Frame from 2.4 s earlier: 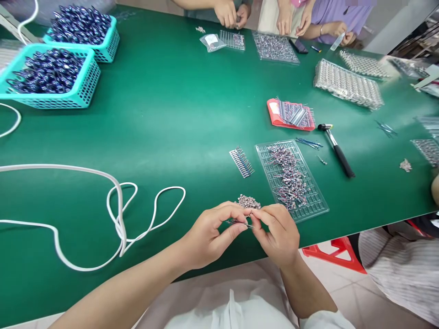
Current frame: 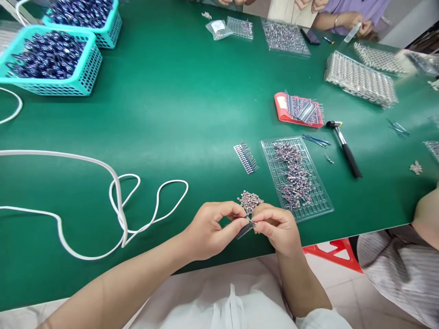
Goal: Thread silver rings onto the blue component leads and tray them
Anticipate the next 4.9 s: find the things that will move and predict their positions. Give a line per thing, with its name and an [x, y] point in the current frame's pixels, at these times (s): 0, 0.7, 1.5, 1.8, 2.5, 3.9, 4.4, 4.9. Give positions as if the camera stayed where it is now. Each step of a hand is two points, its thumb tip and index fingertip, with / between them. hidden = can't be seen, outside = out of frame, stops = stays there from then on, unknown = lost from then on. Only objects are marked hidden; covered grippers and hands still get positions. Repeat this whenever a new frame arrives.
strip of blue leaded components: [244, 229] [245, 232] [244, 232] [247, 229] [253, 233] [239, 211] stops
left hand: [245, 219]/[246, 228] [246, 221]/[245, 232] [247, 221]/[245, 230] [248, 219]/[247, 223] [249, 227]/[252, 235] [243, 204]/[238, 204] stops
right hand: [255, 226]/[252, 223] [254, 230]/[254, 224] [253, 228]/[253, 222] [258, 223]/[257, 219] [261, 230]/[258, 228] [264, 219]/[258, 218] [262, 220]/[257, 216] [260, 214]/[256, 217]

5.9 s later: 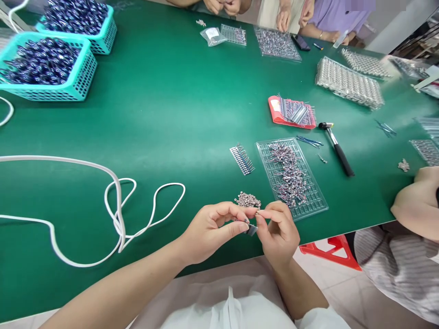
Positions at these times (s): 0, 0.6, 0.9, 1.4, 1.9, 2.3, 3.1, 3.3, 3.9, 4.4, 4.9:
strip of blue leaded components: [251, 229] [246, 224] [246, 225] [244, 222] [245, 221] [245, 220] [245, 220] [244, 219] [243, 225] [243, 235] [243, 234]
left hand: [248, 225]/[246, 226] [247, 216]/[242, 218] [248, 218]/[242, 219] [248, 216]/[240, 217] [246, 216]/[240, 218] [248, 216]/[242, 217] [243, 215]/[244, 220] [242, 216]/[245, 219] [243, 218]/[243, 225] [245, 224]/[246, 233] [244, 224]/[245, 233]
right hand: [259, 216]/[259, 215] [258, 216]/[255, 214] [258, 217]/[254, 216] [257, 217]/[256, 217] [256, 217]/[255, 216] [257, 217]/[255, 216] [255, 219]/[255, 218] [254, 219]/[253, 219] [252, 224]/[252, 219] [252, 234]/[252, 225] [251, 233]/[252, 225]

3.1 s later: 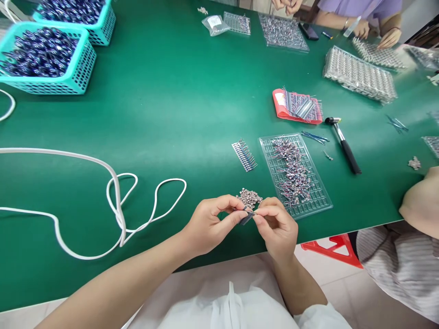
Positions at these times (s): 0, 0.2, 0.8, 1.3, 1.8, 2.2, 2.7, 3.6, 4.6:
strip of blue leaded components: [246, 218] [246, 217] [245, 222] [244, 232] [244, 232] [244, 233] [246, 226] [250, 242] [237, 209]
left hand: [245, 212]/[245, 217] [244, 213]/[247, 216] [245, 215]/[245, 222] [247, 222]/[247, 231] [246, 221]/[246, 231] [246, 222]/[247, 233] [249, 220]/[248, 220] [252, 235]/[250, 244] [243, 201]/[238, 201]
right hand: [257, 217]/[257, 216] [255, 217]/[255, 217] [254, 222]/[254, 217] [254, 231]/[254, 223] [253, 231]/[254, 223] [253, 232]/[254, 223] [258, 220]/[256, 218] [260, 236]/[257, 235] [266, 210]/[262, 210]

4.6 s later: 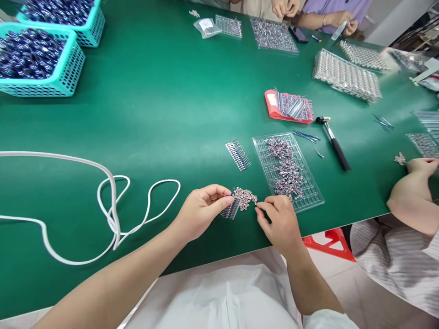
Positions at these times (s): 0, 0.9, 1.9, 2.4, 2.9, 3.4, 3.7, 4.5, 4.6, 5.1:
strip of blue leaded components: [230, 207] [230, 208] [229, 206] [229, 206] [235, 211] [245, 220] [244, 222] [239, 218] [238, 217] [241, 215]
left hand: [236, 199]/[231, 199] [236, 198]/[232, 199] [234, 197]/[230, 198] [234, 197]/[230, 197] [236, 205]/[235, 206] [240, 220]/[241, 221] [241, 217]/[240, 218] [243, 211]/[238, 212] stops
right hand: [260, 208]/[256, 207] [259, 207]/[252, 209] [248, 216]/[241, 213] [247, 215]/[240, 214] [252, 211]/[247, 213] [255, 211]/[253, 211] stops

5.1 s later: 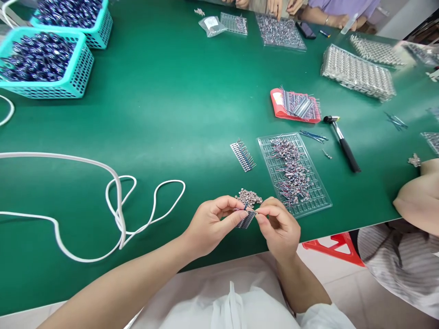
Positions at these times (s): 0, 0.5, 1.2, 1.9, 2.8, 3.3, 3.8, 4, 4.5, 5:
strip of blue leaded components: [246, 218] [247, 217] [246, 219] [242, 229] [242, 232] [246, 224] [249, 227] [251, 234] [239, 210] [236, 205]
left hand: [248, 214]/[244, 214] [247, 214]/[245, 215] [245, 213]/[244, 216] [246, 216]/[243, 222] [245, 222]/[244, 231] [248, 220]/[247, 218] [246, 221]/[247, 230] [248, 226]/[250, 235] [239, 204]/[237, 207] [237, 199]/[234, 200]
right hand: [260, 216]/[257, 215] [259, 215]/[258, 215] [256, 217]/[256, 218] [253, 222]/[252, 220] [252, 229]/[252, 223] [258, 218]/[256, 218] [259, 223]/[258, 222] [262, 225]/[259, 225] [299, 196]/[298, 192] [257, 215]/[252, 213]

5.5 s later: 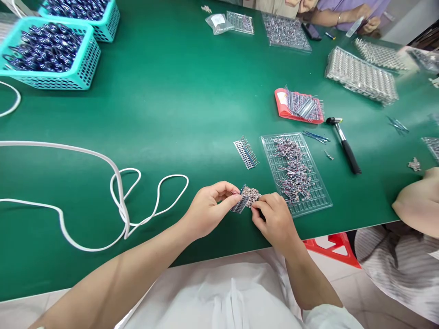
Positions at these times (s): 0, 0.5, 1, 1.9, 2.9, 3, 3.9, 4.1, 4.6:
strip of blue leaded components: [241, 202] [242, 205] [242, 203] [241, 203] [242, 203] [243, 205] [256, 222] stops
left hand: [241, 197]/[239, 198] [242, 200]/[241, 203] [242, 198]/[240, 200] [241, 198]/[240, 200] [242, 198]/[239, 200] [243, 200]/[241, 202] [252, 219]/[251, 221] [252, 215]/[249, 217] [251, 216]/[249, 219]
right hand: [256, 206]/[252, 208] [258, 209]/[253, 210] [258, 213]/[254, 210] [255, 212]/[253, 213] [254, 211]/[250, 212] [256, 210]/[251, 213] [263, 210]/[263, 209] stops

